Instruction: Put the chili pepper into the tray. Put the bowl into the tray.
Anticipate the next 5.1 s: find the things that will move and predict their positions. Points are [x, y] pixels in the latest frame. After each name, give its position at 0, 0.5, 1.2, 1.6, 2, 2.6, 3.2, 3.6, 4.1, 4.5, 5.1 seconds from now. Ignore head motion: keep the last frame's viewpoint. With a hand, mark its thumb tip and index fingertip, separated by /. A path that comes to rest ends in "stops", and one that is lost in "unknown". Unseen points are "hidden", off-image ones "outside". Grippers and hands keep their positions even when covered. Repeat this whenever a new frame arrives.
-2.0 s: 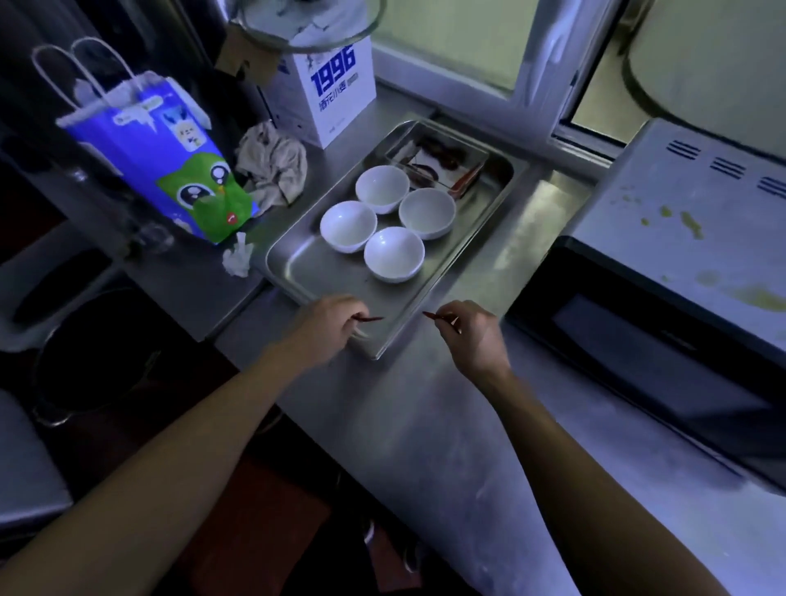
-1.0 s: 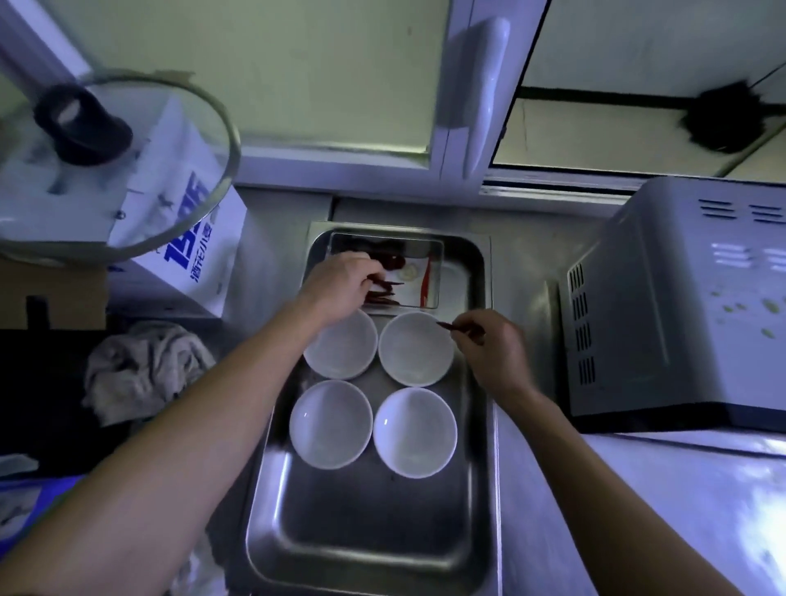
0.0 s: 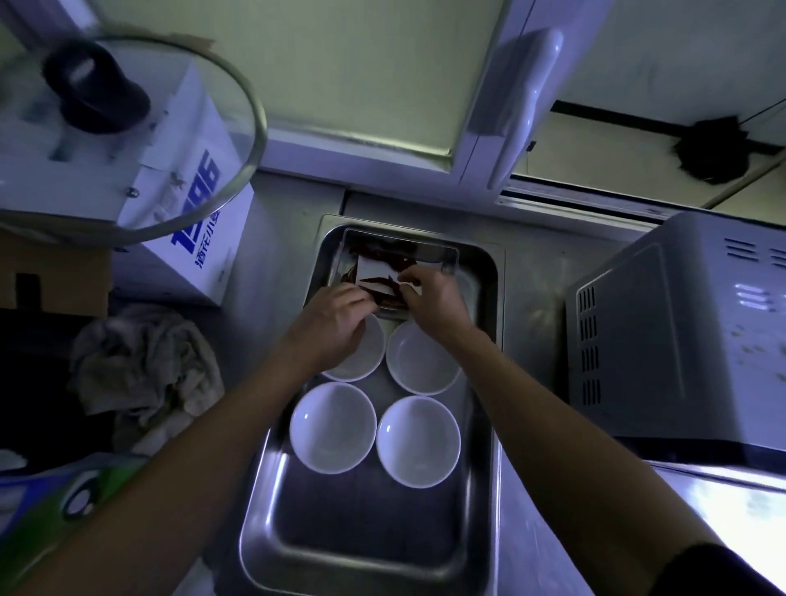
dried red chili pepper: [388, 283] [402, 305] hidden hidden hidden hidden hidden hidden hidden hidden hidden
left hand: [358, 319]/[369, 314] [459, 411]/[462, 403] outside outside outside outside outside outside outside outside outside
right hand: [405, 285]/[401, 279] [516, 430]/[510, 409] outside outside outside outside outside outside outside outside outside

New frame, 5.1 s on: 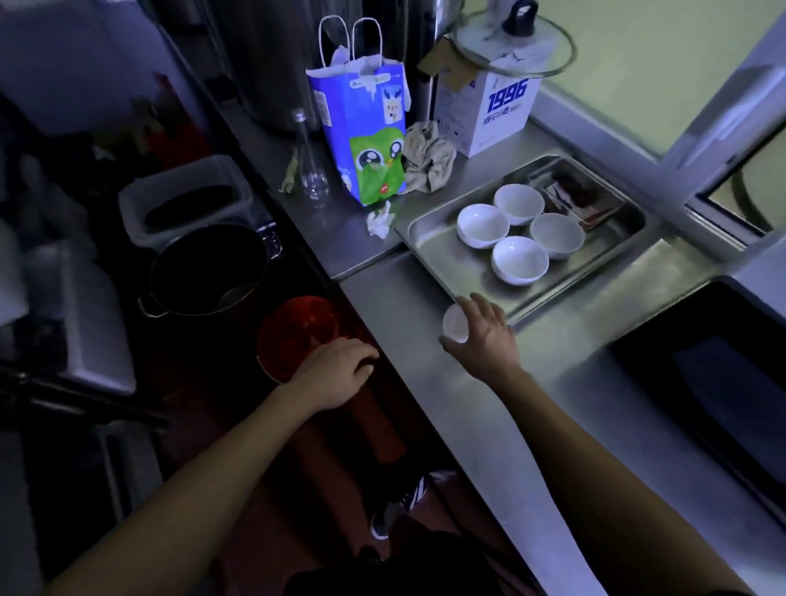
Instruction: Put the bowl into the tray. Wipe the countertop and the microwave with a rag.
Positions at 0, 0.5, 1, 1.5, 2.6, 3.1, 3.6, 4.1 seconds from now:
small shallow white bowl: [457, 323] [471, 266] [456, 266] [459, 268] [464, 273] stops
left hand: [371, 364]/[378, 352] [394, 302]/[399, 296] [402, 264]/[409, 261] [427, 241]/[431, 246] outside outside outside outside
right hand: [443, 344]/[461, 301] [456, 277]/[474, 245] [438, 269]/[460, 249] [454, 275]/[468, 258] outside outside outside outside

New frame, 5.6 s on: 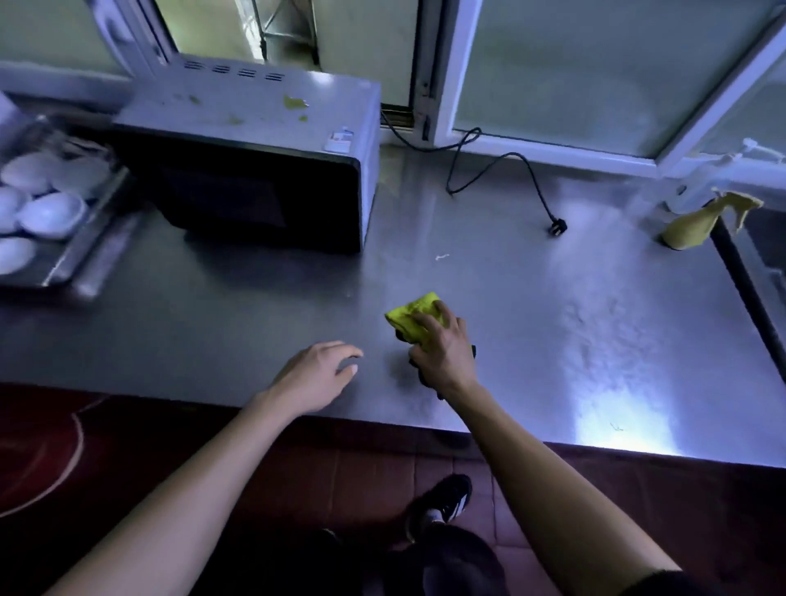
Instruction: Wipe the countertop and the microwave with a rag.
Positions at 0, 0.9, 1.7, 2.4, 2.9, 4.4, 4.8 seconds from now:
yellow-green rag with dark edging: [419, 320] [278, 162] [291, 117] [136, 103] [162, 67] [335, 94] [268, 99]
left hand: [354, 365]/[361, 354] [196, 222]/[205, 208] [159, 148]/[168, 137] [79, 117]/[94, 115] [97, 99]/[115, 102] [176, 92]/[187, 99] [129, 101]/[144, 103]
right hand: [420, 358]/[414, 326] [290, 203]/[289, 176] [272, 133]/[287, 116] [111, 117]/[124, 95] [136, 71]/[148, 62] [314, 90]/[327, 82] [245, 97]/[260, 80]

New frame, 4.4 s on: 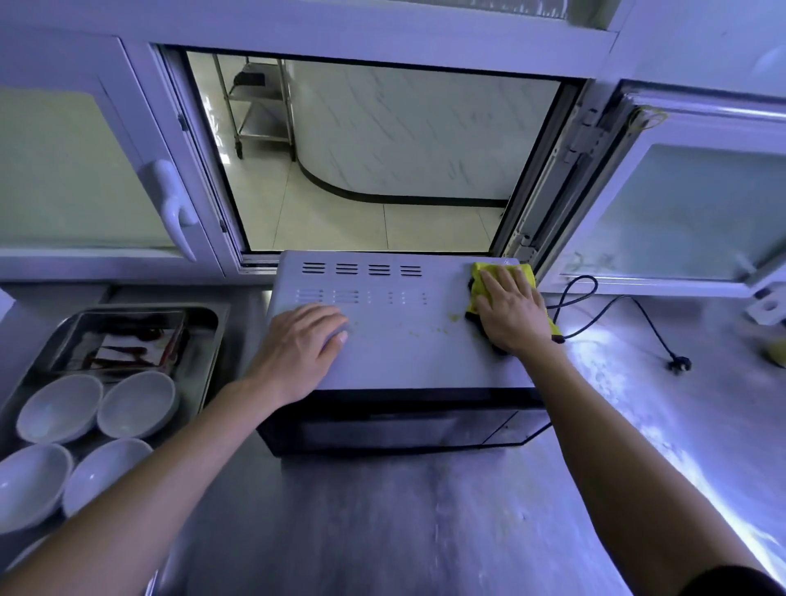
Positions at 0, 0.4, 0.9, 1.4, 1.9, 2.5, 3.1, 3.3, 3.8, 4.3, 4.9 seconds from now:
yellow-green rag with dark edging: [506, 295] [445, 320] [312, 339] [472, 373] [539, 347] [506, 259] [502, 315] [502, 350] [470, 303] [445, 264] [432, 377]
left hand: [338, 332]/[338, 328] [279, 354]/[290, 346] [221, 379]/[232, 355] [361, 373]/[359, 361] [425, 357]/[417, 345] [421, 359]/[419, 339] [422, 356]/[420, 339] [420, 356]/[420, 339] [417, 355]/[407, 328] [407, 353]/[403, 328] [333, 341]/[339, 335]
right hand: [482, 295]/[483, 276] [417, 320]/[421, 291] [273, 357]/[273, 324] [442, 391]/[441, 355] [514, 350]/[514, 338] [492, 260]/[490, 254] [470, 328]/[465, 300] [469, 368]/[463, 337] [437, 313]/[432, 290] [418, 271]/[410, 253] [394, 391]/[394, 355]

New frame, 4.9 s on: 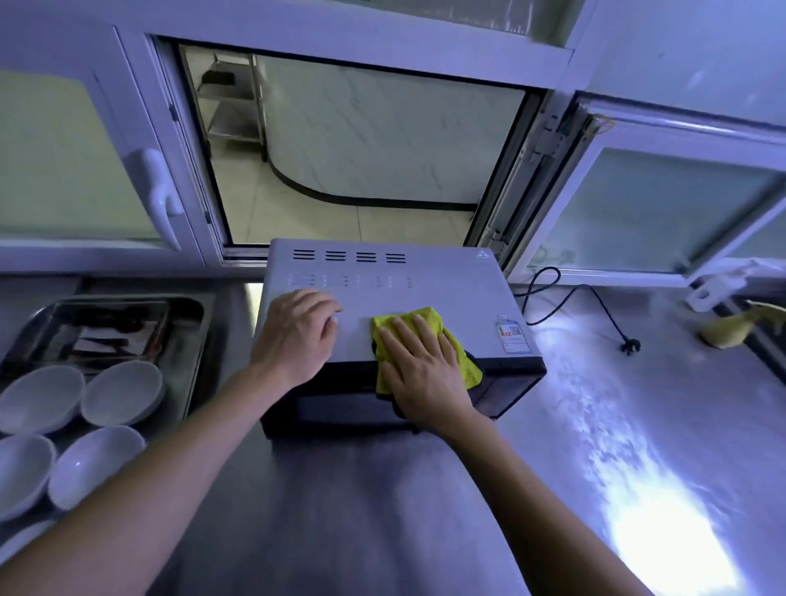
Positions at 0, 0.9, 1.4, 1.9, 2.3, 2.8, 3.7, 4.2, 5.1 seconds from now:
yellow-green rag with dark edging: [420, 348] [366, 248] [351, 304] [302, 324] [298, 258] [299, 312] [499, 358] [528, 384] [305, 395]
left hand: [329, 317]/[333, 314] [294, 322]/[301, 310] [273, 322]/[286, 297] [230, 338]/[246, 317] [217, 346]/[237, 327] [217, 329]/[240, 310] [424, 356]/[443, 346] [443, 366]/[465, 357] [395, 344]/[428, 347]
right hand: [386, 360]/[384, 330] [331, 243]/[330, 234] [316, 311]/[314, 288] [262, 337]/[261, 308] [259, 264]/[263, 251] [259, 327]/[263, 299] [474, 360]/[503, 347] [520, 380]/[545, 382] [278, 389]/[325, 391]

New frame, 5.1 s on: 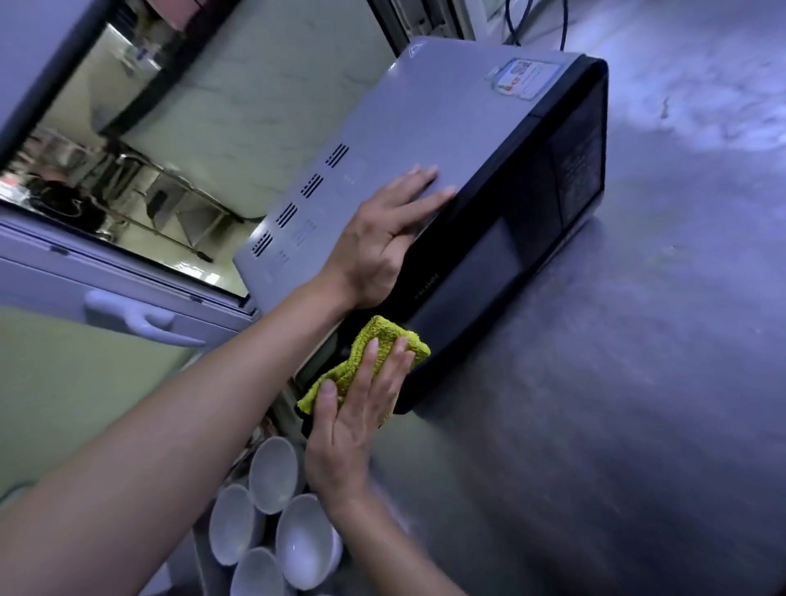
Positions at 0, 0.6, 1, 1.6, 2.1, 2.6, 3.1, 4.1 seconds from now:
yellow-green rag with dark edging: [366, 358] [536, 182] [603, 128] [437, 327] [457, 323] [606, 157] [500, 283] [583, 191]
left hand: [404, 227]/[441, 192] [412, 218]/[449, 186] [480, 185]/[512, 149] [478, 190]/[514, 151] [474, 192]/[513, 151] [475, 191]/[513, 148] [477, 190]/[517, 151] [480, 190]/[516, 153]
right hand: [335, 376]/[380, 337] [510, 197]/[549, 166] [590, 133]/[626, 110] [403, 338]/[448, 304] [426, 330]/[468, 296] [594, 162]/[625, 142] [479, 284]/[511, 264] [572, 196]/[602, 177]

